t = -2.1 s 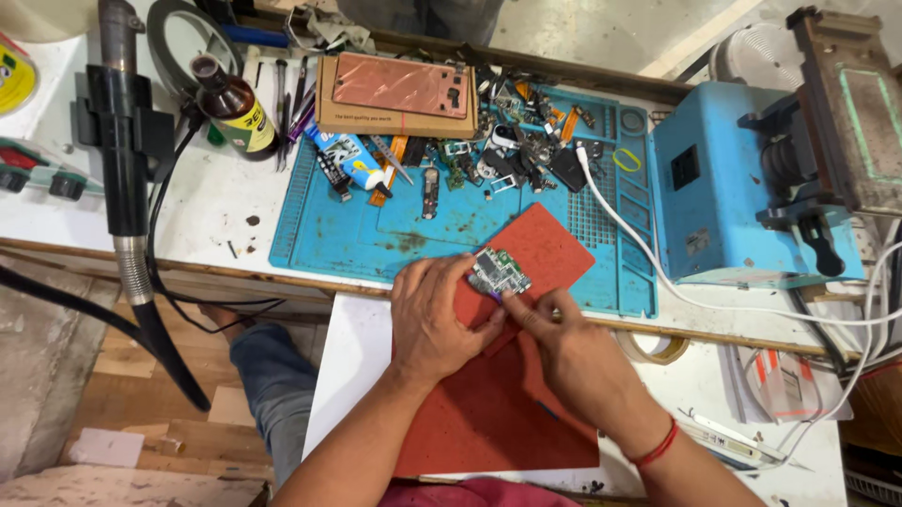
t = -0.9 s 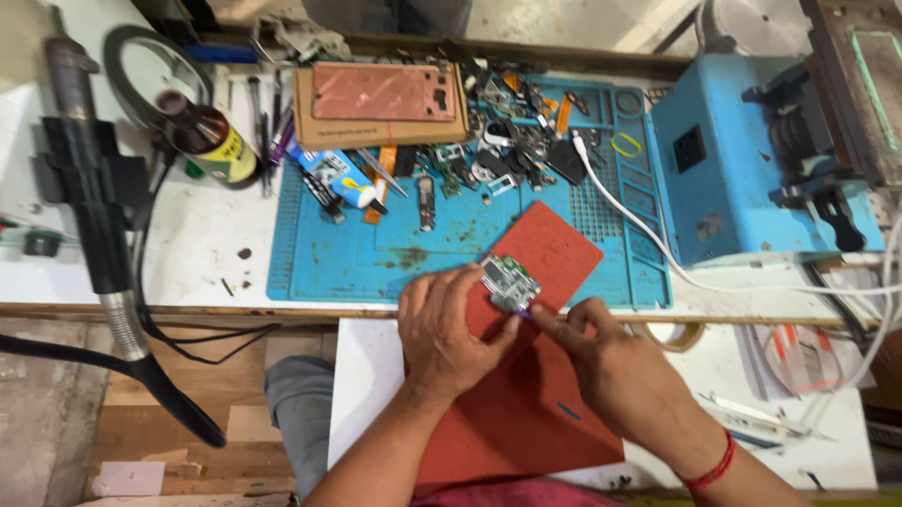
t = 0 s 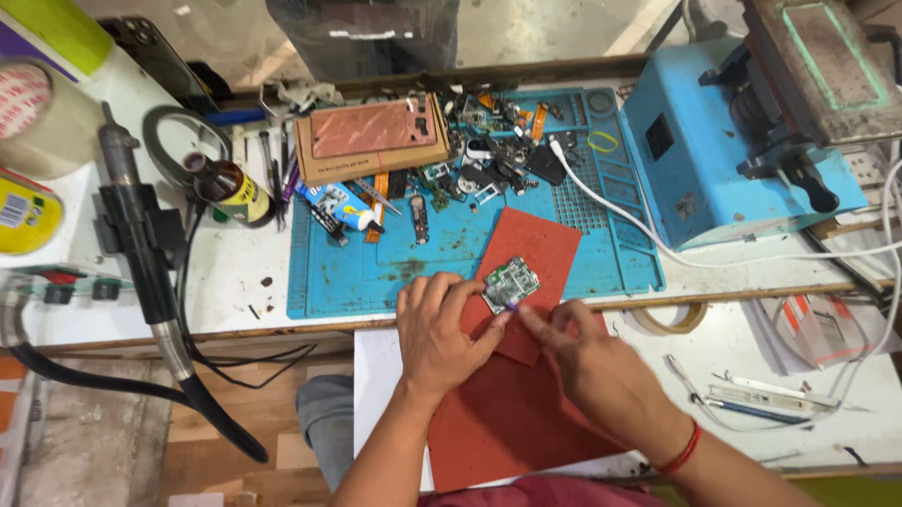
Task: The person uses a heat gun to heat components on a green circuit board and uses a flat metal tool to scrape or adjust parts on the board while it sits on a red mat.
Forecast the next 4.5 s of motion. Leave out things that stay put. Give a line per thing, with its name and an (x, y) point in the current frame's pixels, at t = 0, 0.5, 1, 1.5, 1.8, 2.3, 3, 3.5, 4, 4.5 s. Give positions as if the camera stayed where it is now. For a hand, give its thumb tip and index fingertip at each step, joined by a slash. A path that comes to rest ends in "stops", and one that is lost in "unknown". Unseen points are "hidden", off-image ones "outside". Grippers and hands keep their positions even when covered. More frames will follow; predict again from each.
purple toothbrush: (516, 307) (535, 295) (537, 297) (512, 303) (508, 308) (509, 312) (519, 302) (515, 302) (511, 311) (520, 294)
left hand: (506, 319)/(479, 292) (499, 320)/(480, 290) (498, 323)/(481, 295) (498, 319)/(481, 290) (498, 319)/(479, 289) (491, 317)/(466, 276) (489, 322)/(470, 287) stops
right hand: (560, 341)/(533, 298) (557, 342)/(533, 298) (566, 360)/(538, 314) (561, 352)/(523, 309) (548, 347)/(519, 307) (563, 358)/(518, 309) (550, 342)/(523, 303) (560, 326)/(528, 291) (553, 341)/(526, 303) (552, 336)/(517, 301)

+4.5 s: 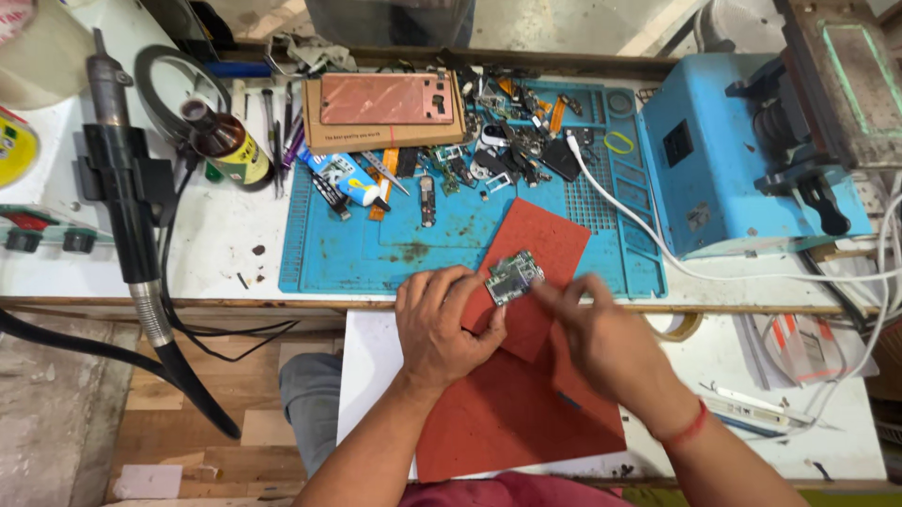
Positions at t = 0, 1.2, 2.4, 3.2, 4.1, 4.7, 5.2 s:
purple toothbrush: (534, 283) (545, 283) (549, 299) (525, 302) (522, 306) (544, 279) (543, 276)
right hand: (562, 327)/(530, 290) (567, 331)/(541, 291) (581, 355)/(556, 310) (577, 340)/(547, 297) (566, 335)/(541, 294) (569, 331)/(543, 294) (578, 339)/(542, 292)

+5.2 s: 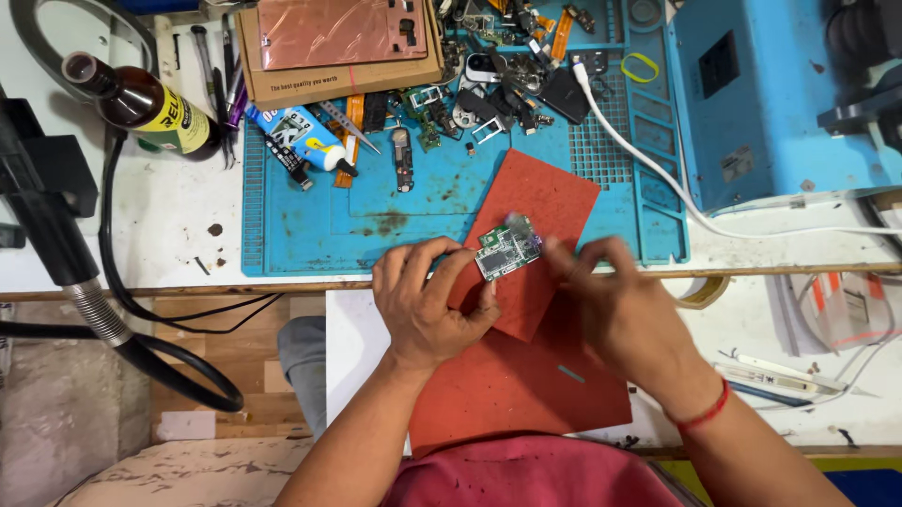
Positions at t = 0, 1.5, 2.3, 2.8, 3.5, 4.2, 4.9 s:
purple toothbrush: (540, 242) (515, 270) (545, 254) (541, 245) (547, 251) (519, 277) (537, 245)
left hand: (491, 277)/(471, 250) (493, 275)/(460, 233) (490, 280)/(470, 245) (488, 284)/(469, 250) (491, 286)/(470, 252) (490, 287)/(465, 254) (484, 283)/(460, 250)
right hand: (580, 314)/(539, 262) (568, 301)/(526, 263) (576, 295)/(543, 256) (564, 298)/(541, 258) (582, 305)/(548, 259) (564, 313)/(529, 270) (565, 311)/(542, 261)

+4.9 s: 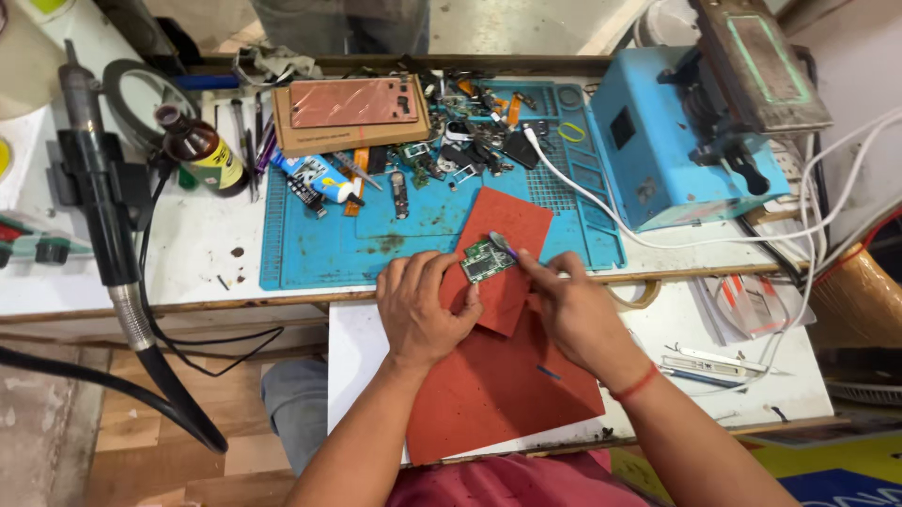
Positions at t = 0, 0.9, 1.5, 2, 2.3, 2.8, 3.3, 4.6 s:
purple toothbrush: (513, 253) (519, 259) (505, 276) (494, 285) (494, 284) (494, 284) (508, 295) (521, 265)
right hand: (540, 304)/(518, 266) (541, 304)/(518, 265) (543, 315)/(517, 270) (535, 315)/(512, 275) (535, 313)/(514, 271) (538, 313)/(508, 275) (544, 329)/(519, 293) (549, 313)/(522, 270)

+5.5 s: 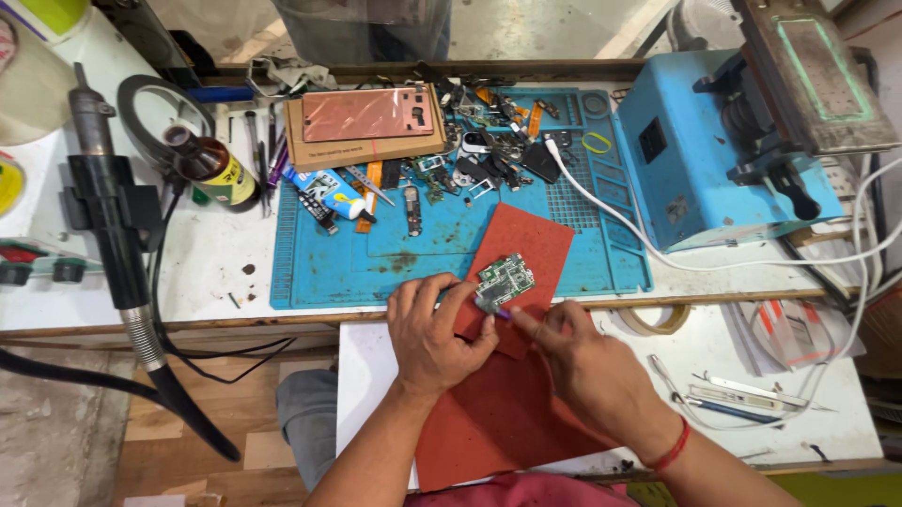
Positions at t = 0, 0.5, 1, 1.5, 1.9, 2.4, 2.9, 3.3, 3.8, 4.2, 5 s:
purple toothbrush: (503, 314) (512, 309) (512, 308) (510, 305) (499, 282) (540, 285) (531, 290) (513, 306) (512, 313) (509, 321) (515, 299)
right hand: (547, 336)/(523, 295) (550, 337)/(531, 295) (554, 335)/(532, 297) (559, 324)/(530, 292) (554, 331)/(514, 292) (566, 329)/(536, 287) (569, 341)/(532, 304) (559, 332)/(525, 296) (567, 357)/(522, 316) (551, 354)/(510, 313) (542, 343)/(512, 305)

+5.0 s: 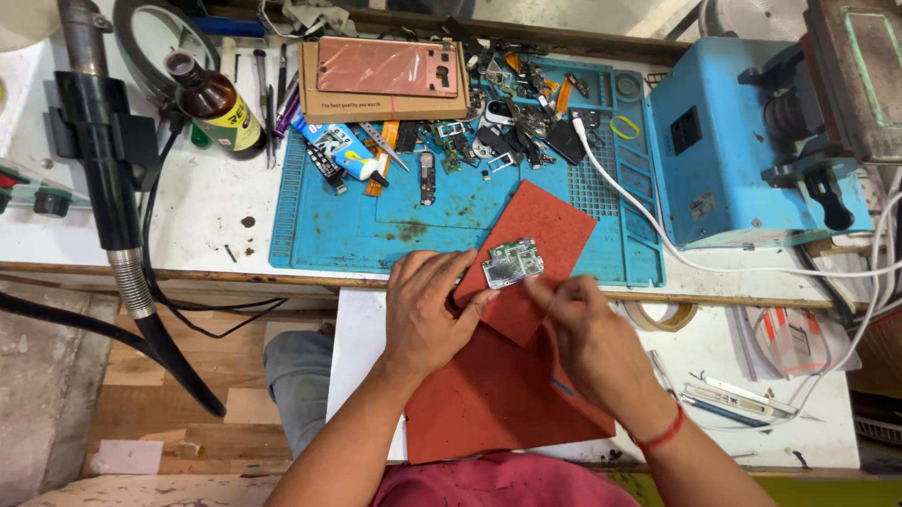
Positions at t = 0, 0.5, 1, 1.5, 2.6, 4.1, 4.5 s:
small green circuit board: (512, 263) (515, 259) (521, 255) (510, 271) (524, 278) stops
purple toothbrush: (524, 279) (580, 273) (590, 277) (582, 281) (562, 276) (535, 285) (532, 273)
left hand: (492, 293)/(472, 252) (531, 297)/(500, 245) (545, 296)/(515, 235) (516, 317)/(531, 270) (528, 303)/(511, 266) (517, 300)/(493, 265) (522, 303)/(499, 270)
right hand: (546, 326)/(520, 284) (596, 316)/(587, 279) (595, 313)/(596, 282) (591, 319)/(591, 287) (597, 330)/(563, 285) (572, 324)/(548, 282) (578, 319)/(544, 277)

